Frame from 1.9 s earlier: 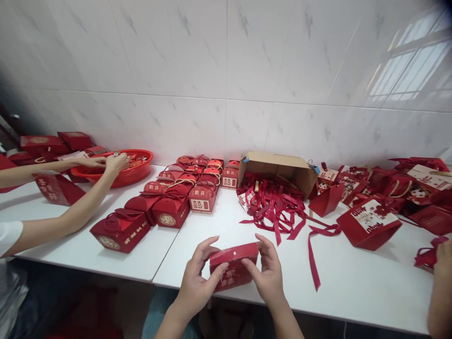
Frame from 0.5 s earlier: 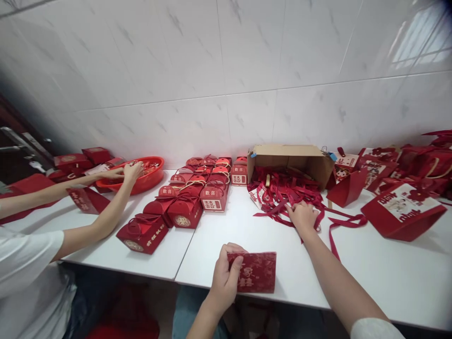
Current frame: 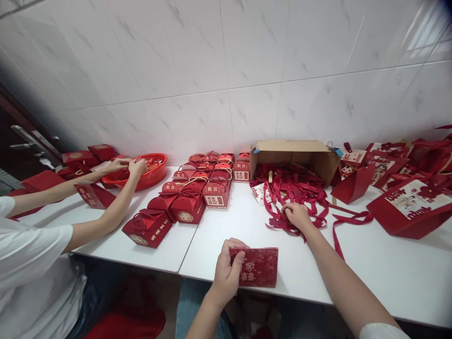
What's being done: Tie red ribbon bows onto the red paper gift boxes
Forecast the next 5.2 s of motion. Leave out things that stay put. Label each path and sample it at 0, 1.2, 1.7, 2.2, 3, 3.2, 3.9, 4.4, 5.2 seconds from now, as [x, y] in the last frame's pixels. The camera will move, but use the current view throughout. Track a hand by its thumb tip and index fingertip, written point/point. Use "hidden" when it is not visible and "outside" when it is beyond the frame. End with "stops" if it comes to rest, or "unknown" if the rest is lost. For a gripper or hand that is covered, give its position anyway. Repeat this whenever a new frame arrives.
red floral paper gift box: [255, 266] [259, 266] [259, 267] [258, 265] [258, 266] [260, 255] [259, 242] stops
short red ribbon strap: hidden hidden hidden hidden [296, 197] [317, 211] [304, 333] [273, 330] [282, 337]
left hand: [240, 250]/[243, 251] [241, 249]/[244, 251] [242, 249]/[243, 249] [241, 247]/[243, 248] [242, 249]/[244, 250] [245, 239]/[246, 238] [271, 296]/[274, 289] [263, 301]/[270, 292] [274, 304]/[272, 318]
right hand: [287, 209]/[281, 211] [292, 205]/[291, 201] [293, 203]/[291, 199] [288, 199]/[289, 195] [296, 192]/[300, 192] [323, 212]/[325, 208] [287, 294]/[283, 304] [274, 303]/[259, 307] [280, 310]/[270, 316]

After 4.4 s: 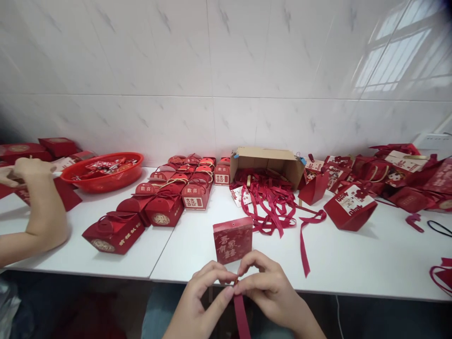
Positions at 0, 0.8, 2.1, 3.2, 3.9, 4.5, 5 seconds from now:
red floral paper gift box: [233, 240] [233, 240] [233, 240] [233, 240] [233, 240] [236, 239] [240, 258]
short red ribbon strap: [241, 313] [248, 318] [236, 328] [232, 321] [233, 317] [240, 315] [236, 300]
left hand: [233, 289]/[240, 281] [243, 291]/[242, 305] [236, 299]/[236, 309] [234, 286]/[230, 294] [219, 266]/[211, 246] [232, 229]/[214, 206] [236, 250]/[239, 250]
right hand: [243, 290]/[229, 294] [248, 295]/[239, 300] [236, 309]/[227, 313] [237, 298]/[233, 301] [239, 294]/[237, 296] [249, 289]/[246, 292] [250, 263]/[246, 264]

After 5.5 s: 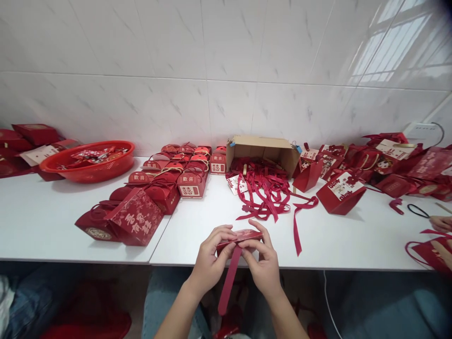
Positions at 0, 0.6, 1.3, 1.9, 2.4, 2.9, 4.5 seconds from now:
red floral paper gift box: [238, 241] [236, 246] [237, 250] [236, 250] [239, 249] [240, 258] [238, 252]
short red ribbon strap: [230, 279] [237, 290] [225, 269] [222, 266] [228, 284] [229, 282] [234, 233]
left hand: [232, 243]/[237, 241] [234, 261]/[235, 248] [219, 263]/[226, 259] [220, 263]/[228, 259] [231, 282]/[239, 276] [226, 273]/[239, 274] [234, 254]/[227, 235]
right hand: [242, 247]/[239, 247] [243, 249]/[249, 247] [239, 267]/[246, 269] [237, 268]/[245, 268] [242, 269]/[250, 273] [241, 270]/[248, 274] [248, 263]/[252, 243]

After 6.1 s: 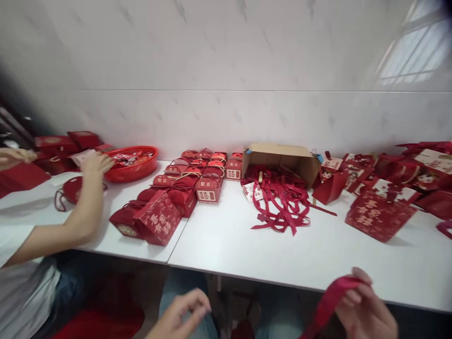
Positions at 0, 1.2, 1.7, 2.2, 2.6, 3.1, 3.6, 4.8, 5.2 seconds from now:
red floral paper gift box: [159, 218] [207, 247] [211, 239] [208, 241] [207, 239] hidden hidden [222, 230] [222, 230]
long red ribbon: [331, 299] [339, 183] [358, 253] stops
short red ribbon strap: hidden hidden hidden hidden hidden hidden [282, 189] [257, 286] [243, 282]
right hand: [362, 289]/[358, 286] [314, 191]/[325, 179] [279, 204]/[279, 198] [270, 190]/[270, 187] [275, 195]/[272, 196] [274, 185]/[276, 181] [279, 188]/[278, 188] [256, 296]/[259, 286] [240, 295]/[242, 288]

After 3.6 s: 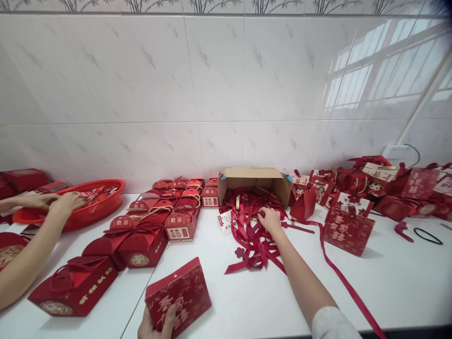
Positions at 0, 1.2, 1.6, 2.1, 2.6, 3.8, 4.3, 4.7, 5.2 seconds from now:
red floral paper gift box: hidden [189, 288] [189, 288] [192, 285] [215, 308] outside outside outside outside
short red ribbon strap: [262, 214] outside outside outside [222, 319] outside outside outside [243, 320]
right hand: [259, 214]/[258, 214] outside outside outside [220, 319]/[223, 319] outside outside outside [257, 314]/[264, 311]

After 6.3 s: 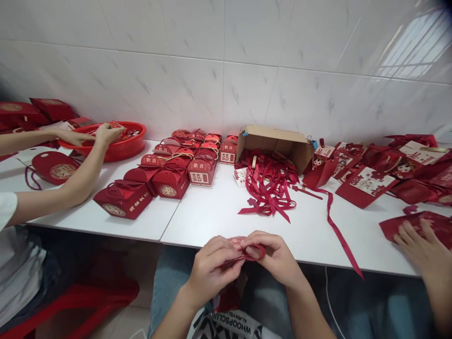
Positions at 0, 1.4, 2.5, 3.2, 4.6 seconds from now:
red floral paper gift box: [237, 250] [242, 251] [245, 248] [363, 197] [361, 189]
short red ribbon strap: [255, 251] [253, 251] [251, 232] hidden hidden
red gift box with rounded flaps and gold emblem: [123, 199] [123, 199] [123, 199] [123, 199] [214, 207]
left hand: [240, 260]/[245, 259] [238, 243]/[239, 246] [240, 239]/[242, 242] [225, 234]/[217, 217] [218, 215]/[194, 198]
right hand: [247, 251]/[240, 249] [251, 260]/[245, 243] [252, 254]/[255, 222] [343, 211]/[351, 207] [306, 228]/[305, 227]

